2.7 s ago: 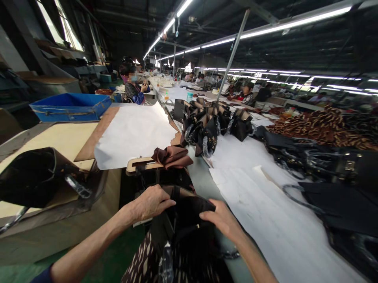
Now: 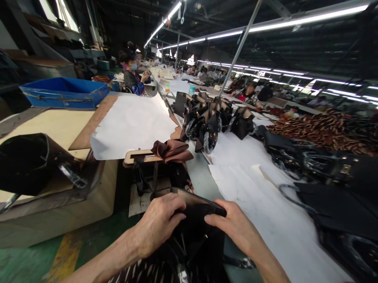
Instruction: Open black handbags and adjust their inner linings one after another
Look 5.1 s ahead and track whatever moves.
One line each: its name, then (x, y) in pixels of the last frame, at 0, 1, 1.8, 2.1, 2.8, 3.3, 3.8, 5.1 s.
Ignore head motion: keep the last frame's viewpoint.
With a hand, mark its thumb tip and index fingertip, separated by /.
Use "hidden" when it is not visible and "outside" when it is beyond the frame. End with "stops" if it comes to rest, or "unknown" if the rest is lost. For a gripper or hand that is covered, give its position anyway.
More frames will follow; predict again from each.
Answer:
black handbag with plastic-wrapped handles: (194, 234) (186, 236) (185, 237) (184, 237) (184, 237) (184, 237) (186, 238) (186, 242)
left hand: (181, 214)/(183, 215) (178, 220)/(194, 216) (177, 223)/(196, 215) (177, 225)/(196, 216) (171, 230)/(196, 215) (174, 231)/(192, 221) (185, 224)/(189, 220) (187, 218)/(189, 224)
right hand: (209, 219)/(209, 219) (201, 224)/(202, 221) (200, 226)/(202, 223) (200, 226)/(203, 225) (199, 227)/(201, 225) (199, 229)/(200, 225) (199, 230)/(201, 227) (199, 228)/(195, 223)

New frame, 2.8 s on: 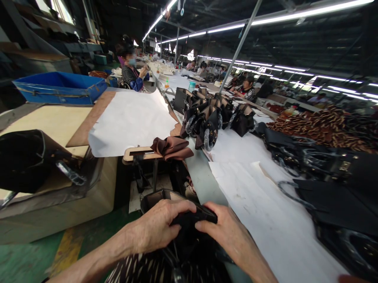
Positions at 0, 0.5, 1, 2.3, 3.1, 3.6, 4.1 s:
black handbag with plastic-wrapped handles: (185, 234) (185, 235) (186, 235) (187, 239) (190, 238) stops
left hand: (172, 228)/(197, 213) (174, 229)/(192, 218) (186, 222)/(190, 218) (187, 216)/(190, 222) (188, 207)/(188, 216) (191, 207)/(189, 212) (190, 205)/(186, 208)
right hand: (200, 225)/(201, 222) (200, 227)/(200, 222) (200, 228)/(201, 224) (199, 225)/(196, 220) (204, 214)/(202, 224) (205, 217)/(204, 229) (208, 219)/(203, 220)

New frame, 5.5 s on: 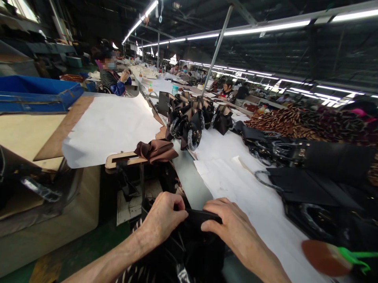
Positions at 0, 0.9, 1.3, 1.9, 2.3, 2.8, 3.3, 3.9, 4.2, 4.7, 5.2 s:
black handbag with plastic-wrapped handles: (193, 244) (180, 238) (182, 235) (199, 218) (188, 233) (195, 234) (198, 231) (200, 232) (202, 233) (198, 237) (189, 241)
left hand: (183, 214)/(183, 219) (170, 220)/(171, 207) (172, 213)/(170, 200) (167, 195)/(178, 177) (160, 204)/(181, 191) (183, 195)/(181, 199) (186, 193)/(182, 195) (185, 192)/(186, 189) (185, 193)/(191, 194) (185, 198)/(191, 201) (189, 203)/(197, 207)
right hand: (207, 225)/(207, 226) (192, 209)/(196, 223) (199, 203)/(205, 220) (225, 191)/(227, 204) (211, 206)/(212, 222) (213, 205)/(215, 220) (217, 202)/(220, 218) (217, 202)/(223, 220) (216, 202)/(228, 218) (217, 207)/(230, 221) (195, 207)/(197, 215)

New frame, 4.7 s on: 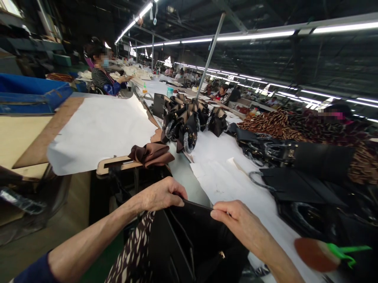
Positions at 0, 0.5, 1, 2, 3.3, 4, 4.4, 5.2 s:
black handbag with plastic-wrapped handles: (197, 245) (187, 250) (212, 240) (199, 251) (205, 253) (204, 254) (192, 251) (191, 251)
left hand: (182, 205)/(189, 207) (187, 210)/(195, 213) (192, 207)/(190, 181) (171, 210)/(193, 203) (184, 204)/(185, 208) (187, 206)/(189, 197) (185, 210)/(187, 200) (181, 211)/(185, 214)
right hand: (215, 212)/(228, 226) (193, 213)/(195, 221) (212, 204)/(214, 213) (203, 212)/(213, 225) (202, 214)/(215, 226) (199, 221)/(207, 221) (192, 215)/(194, 220) (195, 210)/(200, 222)

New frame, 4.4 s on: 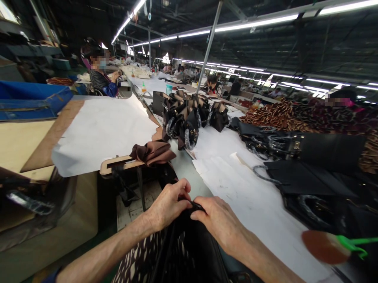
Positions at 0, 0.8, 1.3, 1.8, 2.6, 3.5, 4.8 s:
black handbag with plastic-wrapped handles: (196, 247) (195, 247) (190, 250) (184, 251) stops
left hand: (188, 207)/(189, 197) (183, 208)/(188, 211) (183, 213)/(188, 211) (188, 216)/(193, 211) (190, 218)/(194, 212) (191, 212)/(193, 214) (193, 212)/(195, 215)
right hand: (195, 212)/(198, 217) (198, 206)/(203, 218) (199, 212)/(207, 221) (201, 211)/(202, 213) (197, 203)/(199, 210) (196, 202)/(198, 211) (195, 203)/(201, 211)

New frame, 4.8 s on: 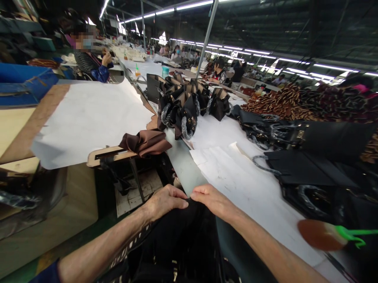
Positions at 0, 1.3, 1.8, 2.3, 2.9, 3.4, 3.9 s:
black handbag with plastic-wrapped handles: (180, 245) (176, 250) (176, 249) (177, 246) (184, 221) (174, 202) (159, 233)
left hand: (189, 206)/(191, 208) (184, 209)/(184, 199) (173, 226)/(181, 213) (168, 216)/(179, 198) (171, 186)/(177, 181) (166, 171)/(173, 164) (152, 205)/(161, 201)
right hand: (191, 195)/(198, 204) (187, 206)/(185, 202) (186, 204)/(186, 208) (187, 202)/(185, 205) (191, 183)/(193, 183) (189, 176)/(193, 181) (179, 204)/(181, 211)

